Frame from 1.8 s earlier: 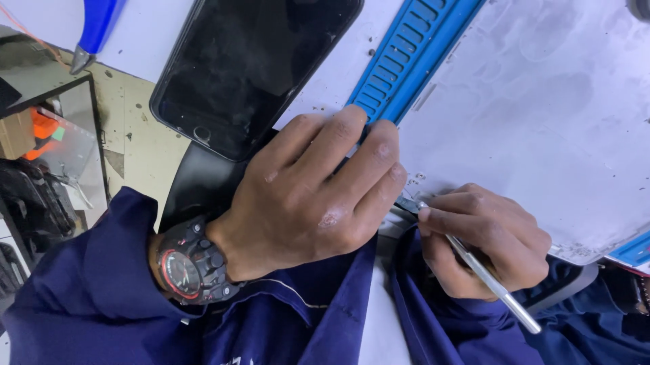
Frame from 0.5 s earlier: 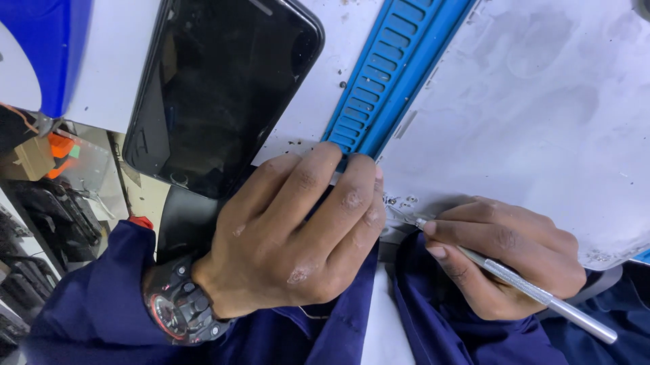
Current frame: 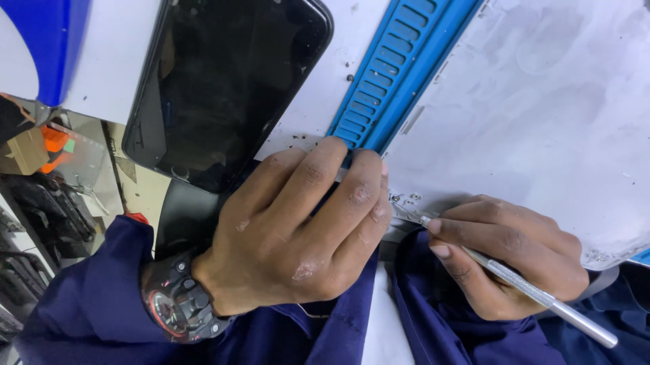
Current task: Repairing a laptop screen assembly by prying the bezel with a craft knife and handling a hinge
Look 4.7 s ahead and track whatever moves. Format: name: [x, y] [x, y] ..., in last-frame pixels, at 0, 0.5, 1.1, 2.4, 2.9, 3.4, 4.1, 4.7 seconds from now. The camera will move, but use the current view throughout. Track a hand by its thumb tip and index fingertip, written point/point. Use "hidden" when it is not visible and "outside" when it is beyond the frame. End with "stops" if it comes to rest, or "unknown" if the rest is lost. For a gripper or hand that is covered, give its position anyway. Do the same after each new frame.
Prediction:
silver craft knife: [511, 278] [498, 289] [498, 305] [492, 299] [496, 291] [499, 288] [492, 306] [496, 296]
left hand: [387, 173]/[375, 182] [382, 183]/[370, 188] [381, 178]/[366, 199] [378, 180]/[364, 192] [369, 183]/[359, 196] [373, 188]/[362, 190] [380, 174]/[366, 193] [375, 189]/[366, 195]
right hand: [434, 240]/[437, 228] [423, 238]/[428, 235] [421, 249]/[433, 242] [419, 245]/[433, 239] [422, 241]/[431, 234] [423, 243]/[429, 232] [423, 244]/[431, 245] [416, 245]/[426, 238]

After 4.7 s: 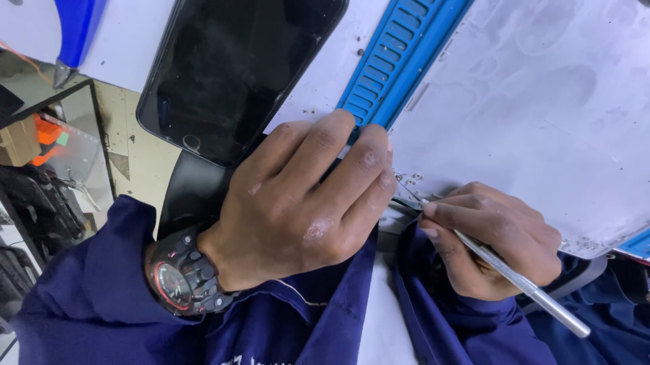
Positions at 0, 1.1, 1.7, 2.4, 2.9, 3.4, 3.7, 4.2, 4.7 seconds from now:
silver craft knife: [498, 264] [585, 280] outside outside outside outside outside hidden hidden
small metal laptop hinge: hidden hidden outside outside [639, 121] [386, 254] [386, 223] [401, 206] [409, 203]
left hand: [386, 150]/[374, 163] [403, 162]/[395, 174] [395, 209]/[387, 206] outside [644, 80]/outside [388, 245]/[429, 243] [389, 261]/[402, 222] [391, 197]/[439, 189] [411, 194]/[437, 191]
right hand: [419, 219]/[429, 213] [542, 257]/[539, 247] outside [630, 231]/outside [639, 232]/outside [429, 286]/[421, 275] [423, 244]/[414, 232] [428, 210]/[419, 202] [421, 209]/[419, 201]

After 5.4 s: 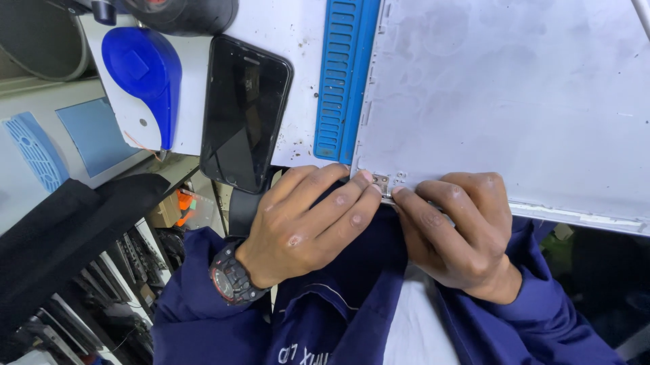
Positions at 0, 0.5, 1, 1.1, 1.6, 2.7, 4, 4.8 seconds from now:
small metal laptop hinge: [382, 187] [385, 186] [380, 184] [381, 183] [380, 177] [382, 257] [480, 281] [613, 290]
silver laptop screen back cover: [518, 89] [518, 89] [518, 89] [518, 89] [518, 89] [518, 89] [518, 89] [553, 114]
left hand: [368, 195]/[376, 190] [368, 196]/[380, 187] [370, 188]/[375, 189] [371, 186]/[375, 187] [370, 184]/[376, 184] [368, 263]/[376, 233] [430, 300]/[424, 267] [379, 231]/[391, 224]
right hand: [398, 199]/[400, 189] [404, 199]/[402, 188] [401, 193]/[403, 191] [401, 191]/[403, 190] [410, 191]/[403, 184] [419, 287]/[412, 258] [520, 295]/[496, 282] [574, 294]/[591, 308]

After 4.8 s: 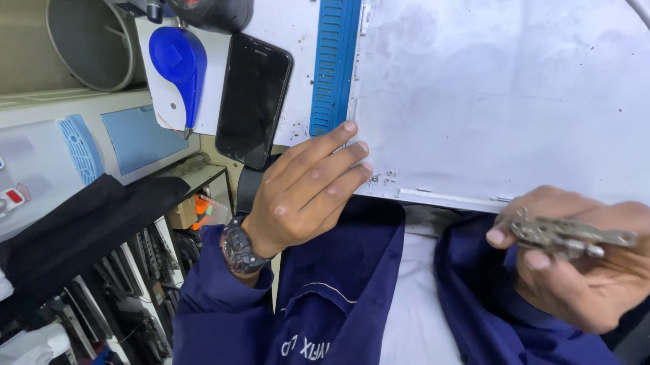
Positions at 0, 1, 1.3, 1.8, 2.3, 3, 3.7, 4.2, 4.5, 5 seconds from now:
small metal laptop hinge: [569, 236] [408, 270] [380, 247] [389, 224] [382, 216] [379, 216] [388, 224] [384, 259] [389, 244] [386, 247]
silver laptop screen back cover: [513, 86] [616, 53] [618, 53] [623, 49] [602, 38] [608, 53] [603, 55] [618, 100] [613, 94] [610, 90]
left hand: [355, 171]/[367, 169] [385, 223]/[384, 245] [364, 226]/[380, 229] [374, 212]/[315, 188] [383, 208]/[317, 177] [372, 198]/[325, 203] [364, 198]/[329, 214] [367, 229]/[332, 251] [376, 211]/[334, 226] [365, 217]/[311, 232]
right hand: [534, 240]/[548, 251] [418, 275]/[434, 271] [390, 252]/[380, 252] [412, 228]/[422, 204] [413, 203]/[422, 199] [407, 196]/[409, 201] [420, 224]/[418, 223] [462, 278]/[407, 255] [474, 281]/[414, 245] [475, 279]/[408, 249]

